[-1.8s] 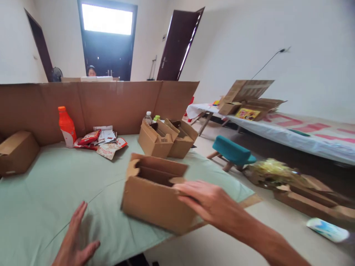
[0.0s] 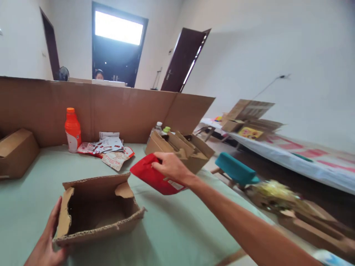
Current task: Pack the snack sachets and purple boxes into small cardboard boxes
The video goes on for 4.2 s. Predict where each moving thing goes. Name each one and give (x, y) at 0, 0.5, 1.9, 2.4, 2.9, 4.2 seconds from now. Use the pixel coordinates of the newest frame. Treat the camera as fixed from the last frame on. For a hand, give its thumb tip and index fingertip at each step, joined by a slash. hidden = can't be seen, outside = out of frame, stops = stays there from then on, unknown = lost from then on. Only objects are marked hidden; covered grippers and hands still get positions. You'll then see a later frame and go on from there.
small cardboard box: (99, 211) (99, 218) (87, 225) (87, 225) (87, 225) (89, 222)
red snack bag: (155, 175) (152, 207) (161, 229) stops
red and white Three Squirrels pouch: (118, 158) (118, 158) (190, 246) outside outside (175, 180)
left hand: (71, 235)/(58, 199) (67, 251)/(53, 210) unknown
right hand: (151, 162)/(149, 165) (159, 223)/(148, 198) (202, 218)/(184, 208) outside outside (178, 204)/(172, 189)

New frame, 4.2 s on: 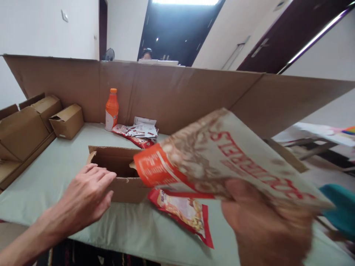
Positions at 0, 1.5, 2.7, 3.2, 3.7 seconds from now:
red snack bag: (183, 213) (183, 213) (172, 172) (172, 168) (172, 168)
red and white Three Squirrels pouch: (216, 164) (131, 186) stops
white sachet: hidden hidden hidden (139, 128) (148, 122)
left hand: (109, 189)/(116, 184) (106, 179)/(108, 187) (104, 189)/(113, 194) unknown
right hand: (212, 184)/(209, 170) (159, 173)/(147, 174) (164, 166)/(161, 160) (146, 130)/(141, 130) (162, 108)/(158, 117)

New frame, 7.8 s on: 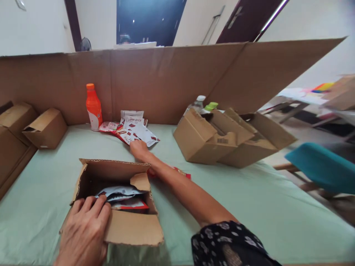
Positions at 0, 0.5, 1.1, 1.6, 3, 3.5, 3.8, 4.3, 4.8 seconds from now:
small cardboard box: (115, 201) (115, 199) (116, 199) (112, 196) (44, 196) (9, 166) (38, 154) stops
red snack bag: (179, 174) (179, 174) (179, 174) (179, 174) (179, 174) (179, 174) (163, 172) (150, 174) (130, 120)
white sachet: hidden (165, 125) (110, 191) (111, 193) hidden hidden hidden hidden hidden
left hand: (94, 229)/(109, 211) (99, 228)/(110, 217) (99, 230)/(108, 220) (80, 227)/(84, 203) (39, 226)/(33, 212) (18, 173)/(8, 168) unknown

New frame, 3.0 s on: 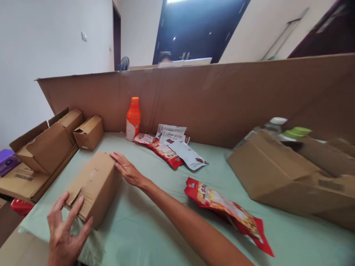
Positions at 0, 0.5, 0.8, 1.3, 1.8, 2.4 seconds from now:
small cardboard box: (94, 188) (69, 156) (80, 154) stops
red snack bag: (227, 212) (227, 212) (233, 201) (208, 200) (179, 131) (176, 127)
left hand: (86, 215)/(83, 201) (69, 162)/(62, 156) unknown
right hand: (113, 163)/(108, 154) (135, 204)/(128, 190) (203, 211)/(200, 189) (230, 213)/(205, 195) (201, 146)/(196, 135) (293, 156)/(286, 148)

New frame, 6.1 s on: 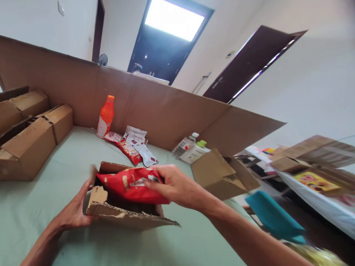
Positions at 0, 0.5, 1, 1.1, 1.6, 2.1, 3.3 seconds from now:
red snack bag: (132, 185) (124, 183) (122, 189) (117, 190) (119, 199) (119, 201) (141, 206)
white sachet: (146, 155) (146, 155) (146, 155) (146, 155) (146, 155) (146, 155) (150, 146)
small cardboard box: (126, 198) (122, 200) (122, 212) (118, 201) (127, 192) (129, 195) (128, 198)
left hand: (100, 215)/(97, 177) (97, 211)/(97, 179) (96, 209)/(95, 186) (96, 207)/(95, 185) (99, 209)/(97, 174) (99, 210)/(93, 174) (130, 217)/(140, 218)
right hand: (146, 181)/(156, 188) (142, 189)/(144, 187) (139, 196)/(138, 195) (140, 200)/(140, 200) (139, 198)/(132, 201) (134, 207)/(131, 201) (152, 151)/(154, 150)

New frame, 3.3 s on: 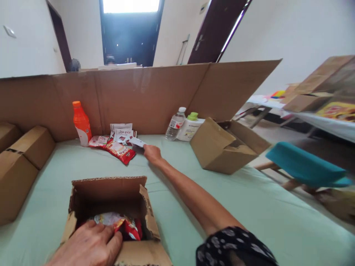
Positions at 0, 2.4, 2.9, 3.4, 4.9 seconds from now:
white sachet: (137, 143) (109, 210) (109, 210) (109, 210) hidden
small cardboard box: (111, 218) (114, 225) (113, 220) (111, 221) (115, 216)
pink snack packet: (99, 141) (136, 155) (114, 189) (95, 218) hidden
left hand: (108, 249)/(125, 242) outside/(114, 227) outside/(115, 229) outside/(106, 254) (82, 219)/(86, 202)
right hand: (137, 150)/(140, 147) (148, 148)/(145, 162) unknown

